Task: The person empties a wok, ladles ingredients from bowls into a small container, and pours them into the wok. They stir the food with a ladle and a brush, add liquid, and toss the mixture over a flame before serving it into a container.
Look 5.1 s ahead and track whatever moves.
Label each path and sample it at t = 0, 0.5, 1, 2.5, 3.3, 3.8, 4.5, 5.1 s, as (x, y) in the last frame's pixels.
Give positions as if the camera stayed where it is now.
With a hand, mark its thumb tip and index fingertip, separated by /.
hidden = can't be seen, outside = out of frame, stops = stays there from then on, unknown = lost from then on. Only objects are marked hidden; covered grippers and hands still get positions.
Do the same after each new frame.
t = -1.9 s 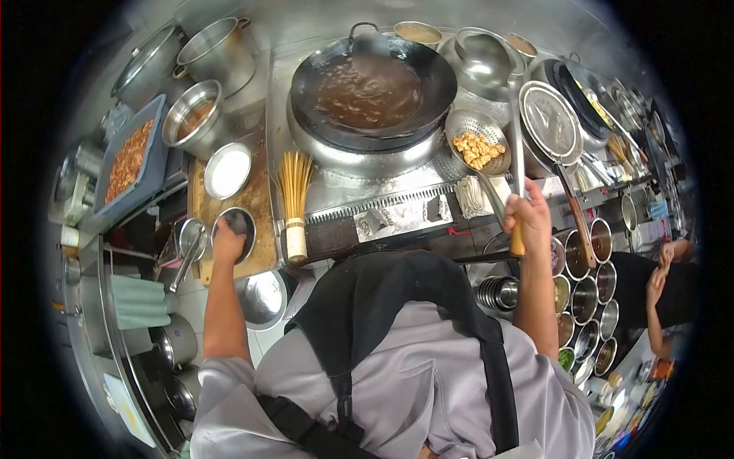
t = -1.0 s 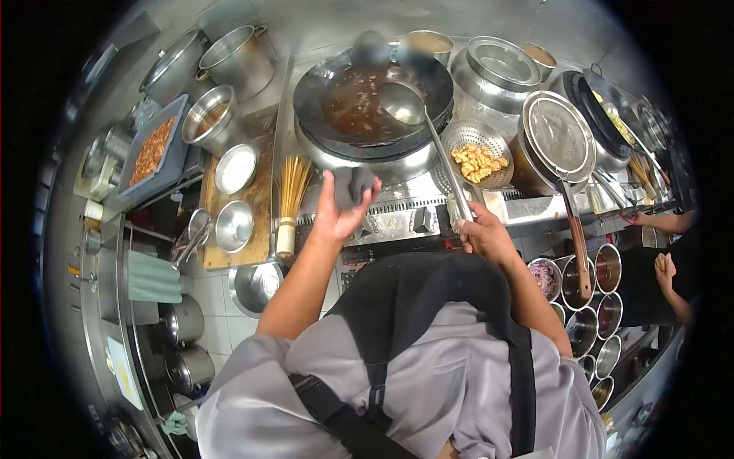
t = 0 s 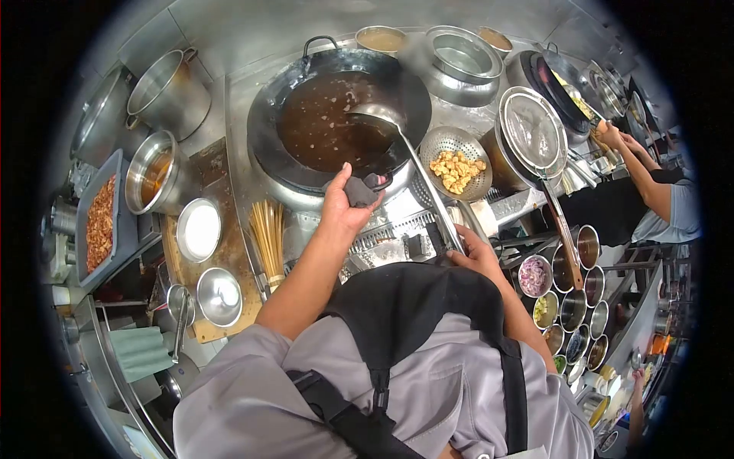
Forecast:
dark gray cloth: (362, 190) (361, 196) (363, 202) (516, 163) (524, 161) (531, 163) (537, 151) (484, 144)
long steel ladle with wooden grip: (411, 155) (403, 55) (379, 50) (548, 50) (559, 56) (569, 63) (614, 100) (624, 125)
large black wok: (339, 117) (334, 116) (340, 117) (468, 78) (480, 72) (488, 65) (531, 63) (509, 60)
left hand: (348, 163)/(358, 169) (358, 175)/(361, 173) (357, 183)/(357, 182) (518, 145)/(515, 142) (525, 142)/(521, 139) (532, 145)/(525, 137) (549, 158)/(529, 134) (498, 152)/(472, 130)
right hand: (448, 253)/(451, 228) (437, 118)/(441, 94) (429, 80)/(419, 67) (564, 94)/(558, 79) (569, 98)/(564, 78) (576, 103)/(572, 89) (608, 129)/(607, 117) (615, 141)/(614, 124)

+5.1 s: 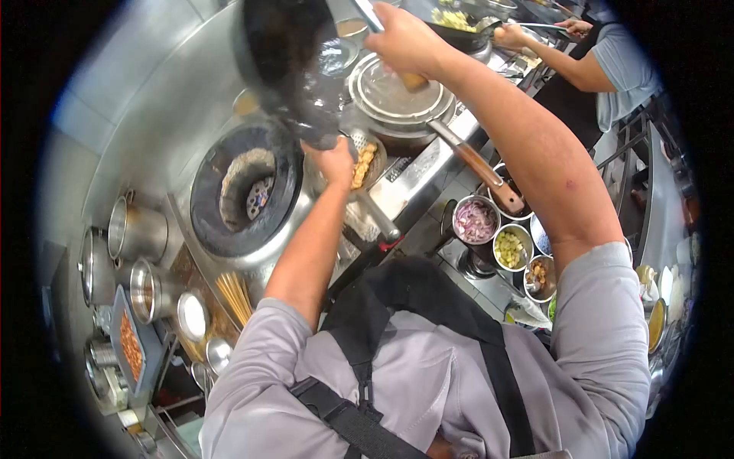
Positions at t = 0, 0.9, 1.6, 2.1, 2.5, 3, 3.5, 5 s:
dark gray cloth: (322, 139) (256, 242) (250, 245) (353, 297) (377, 288) (359, 323) hidden hidden
long steel ladle with wooden grip: (369, 17) (382, 211) (494, 203) (591, 239) (570, 215) (575, 199) (576, 201) (265, 182)
large black wok: (292, 60) (232, 189) (235, 183) stops
left hand: (338, 137)/(306, 136) (241, 232)/(244, 231) (238, 237)/(244, 235) (371, 302)/(369, 308) (391, 291)/(380, 288) (372, 313)/(359, 305) (362, 316)/(347, 304) (331, 376)/(320, 373)
right hand: (368, 42)/(367, 27) (416, 319)/(418, 283) (521, 305)/(506, 271) (575, 293)/(578, 275) (569, 256)/(573, 239) (586, 236)/(581, 226) (593, 219)/(597, 229) (301, 262)/(294, 221)

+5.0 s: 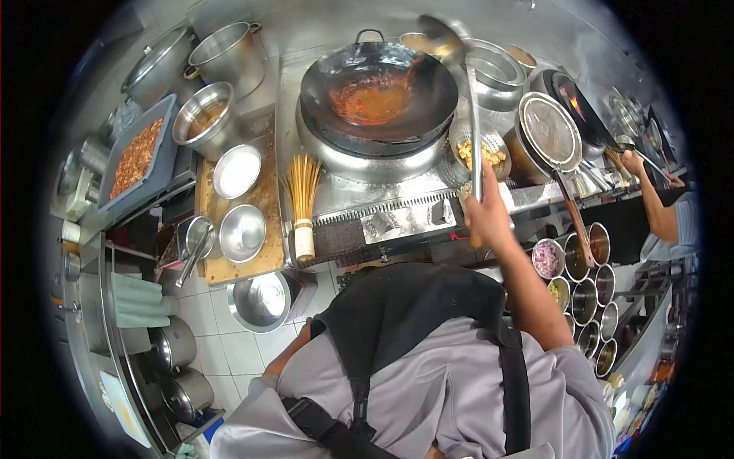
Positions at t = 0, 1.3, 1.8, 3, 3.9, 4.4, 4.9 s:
dark gray cloth: hidden hidden hidden (556, 437) (486, 332) (478, 341) (492, 330)
long steel ladle with wooden grip: (474, 115) (442, 152) stops
steel mixing bowl: hidden outside outside outside (568, 348) stops
small metal spoon: (557, 313) (557, 313) (557, 313) hidden (559, 307) (554, 335) (548, 329)
left hand: (326, 318)/(312, 309) (421, 336)/(434, 320) (456, 374)/(469, 359) (560, 446)/(562, 435) (510, 309)/(509, 300) (497, 320)/(492, 309) (510, 318)/(507, 301)
right hand: (470, 192)/(484, 160) outside outside outside (575, 349)/(578, 343) (573, 354)/(571, 355) (569, 352)/(569, 352)

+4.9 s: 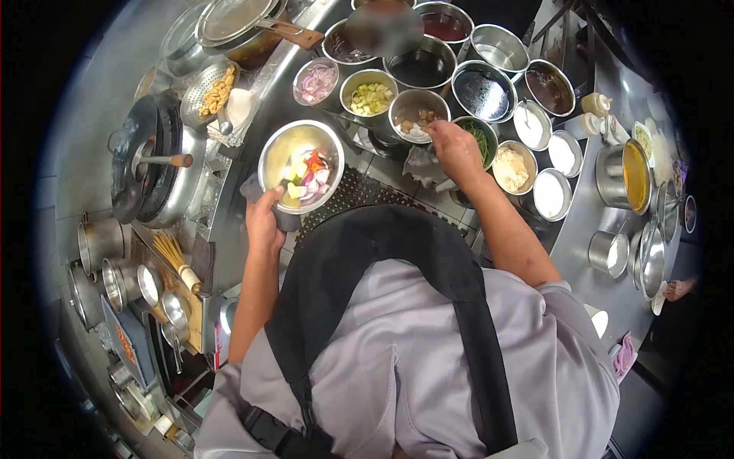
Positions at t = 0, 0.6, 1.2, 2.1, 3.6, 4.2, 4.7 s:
dark gray cloth: (281, 216) (285, 208) (292, 153) (281, 159) (256, 192) (251, 200) (267, 174)
steel mixing bowl: (300, 166) (309, 159) (343, 144) (327, 145) (289, 170) (283, 180) (306, 157)
small metal spoon: (417, 126) (437, 136) (414, 123) (440, 118) hidden (371, 103) (381, 111)
left hand: (279, 191)/(274, 176) (285, 182)/(280, 165) (318, 157)/(304, 139) (306, 159)/(295, 144) (278, 189)/(269, 177) (272, 197)/(262, 185) (289, 173)/(277, 162)
right hand: (434, 131)/(436, 131) (448, 134)/(450, 130) (462, 139)/(454, 139) (476, 119)/(469, 124) (395, 95)/(400, 96) (385, 103)/(386, 107) (403, 110)/(397, 113)

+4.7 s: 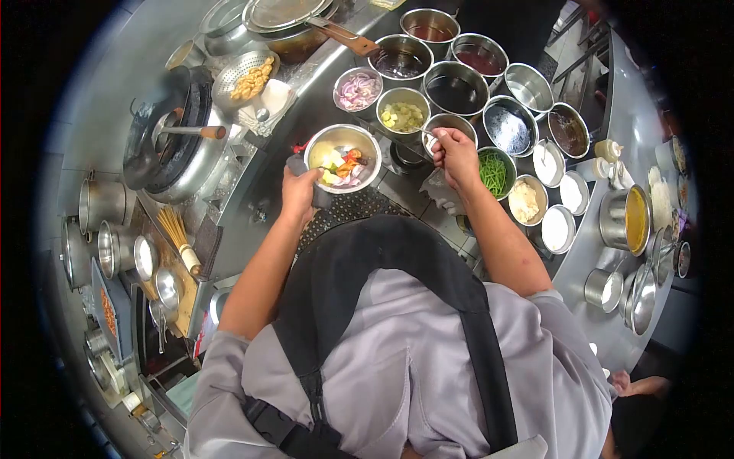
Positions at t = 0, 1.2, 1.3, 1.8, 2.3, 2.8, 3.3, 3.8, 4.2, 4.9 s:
dark gray cloth: (297, 168) (151, 235) (107, 215) (133, 203) (180, 186) (269, 163) (557, 339) (430, 261) (246, 224) (200, 193)
long steel ladle with wooden grip: (183, 131) (183, 131) (174, 132) (169, 109) (183, 121) (191, 126) stops
steel mixing bowl: (342, 158) (139, 196) (122, 184) (122, 135) (113, 123) (325, 184) (576, 355) (586, 343) hidden hidden
small metal spoon: (421, 129) hidden hidden (208, 134) hidden hidden hidden hidden hidden hidden
white paper container: (593, 349) (593, 349) (593, 349) (593, 349) (593, 349) (593, 349) (552, 388) (569, 374) hidden hidden
perforated steel skimmer: (245, 79) (245, 79) (245, 79) (245, 79) (245, 79) (245, 79) (245, 79) (245, 79) (245, 79) (230, 82)
left hand: (319, 171)/(307, 158) (135, 220)/(139, 214) (115, 204)/(109, 206) (120, 144)/(108, 129) (106, 143)/(99, 147) (290, 185)/(303, 179) (577, 339)/(576, 327) (447, 258)/(443, 239) (244, 210)/(251, 207) (192, 183)/(207, 175)
right hand: (439, 131)/(432, 133) (192, 143)/(186, 125) (179, 141)/(169, 126) (177, 140)/(179, 120) (197, 146)/(196, 126) (486, 281)/(503, 274) (534, 395)/(533, 398) (553, 360)/(572, 354) (285, 184)/(283, 157) (240, 104)/(245, 103)

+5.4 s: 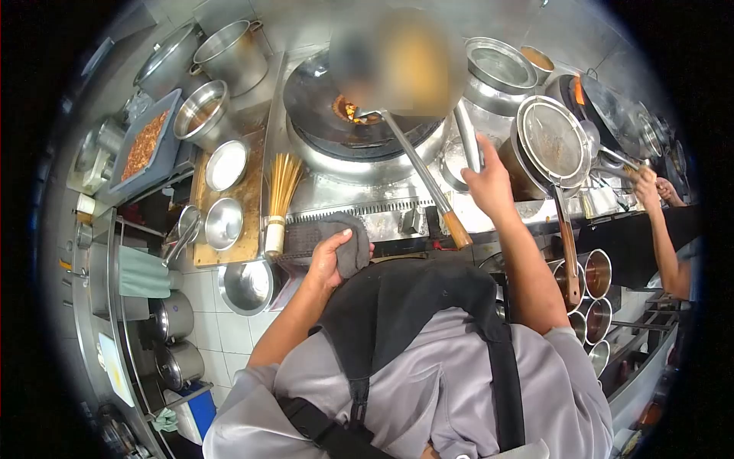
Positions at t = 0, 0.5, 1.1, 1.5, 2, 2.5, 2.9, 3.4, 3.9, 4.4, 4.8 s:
dark gray cloth: (347, 242) (335, 249) (420, 270) (463, 279) (453, 271) (443, 263) (405, 273) (355, 237) (331, 189) (364, 148) (348, 211)
long steel ladle with wooden grip: (413, 158) (413, 158) (413, 158) (413, 158) (413, 158) (413, 158) (413, 158) (413, 158) (413, 158) (408, 155) (402, 118)
large black wok: (350, 101) (350, 101) (350, 101) (350, 101) (350, 101) (350, 101) (350, 101) (350, 101) (350, 101) (363, 97) (359, 116)
perforated steel skimmer: (419, 69) (474, 151) stops
fine mesh strainer with wire handle: (553, 139) (553, 139) (553, 139) (553, 139) (549, 135) (570, 114) (492, 72) (558, 147) (543, 141) stops
left hand: (347, 231)/(361, 232) (340, 254)/(336, 240) (464, 264)/(469, 247) (459, 285)/(466, 267) (461, 271)/(468, 252) (437, 272)/(441, 250) (409, 287)/(411, 260) (363, 243)/(364, 214) (306, 163)/(338, 170) (355, 135)/(357, 135) (347, 189)/(346, 186)
right hand: (469, 174)/(480, 141) (493, 234)/(491, 220) (517, 261)/(524, 243) (508, 226)/(512, 207) (568, 235)/(566, 238) (581, 220)/(581, 205) (565, 176)/(563, 153) (560, 247)/(570, 231) (488, 201)/(512, 177) (458, 236)/(456, 206) (435, 177)/(435, 146)

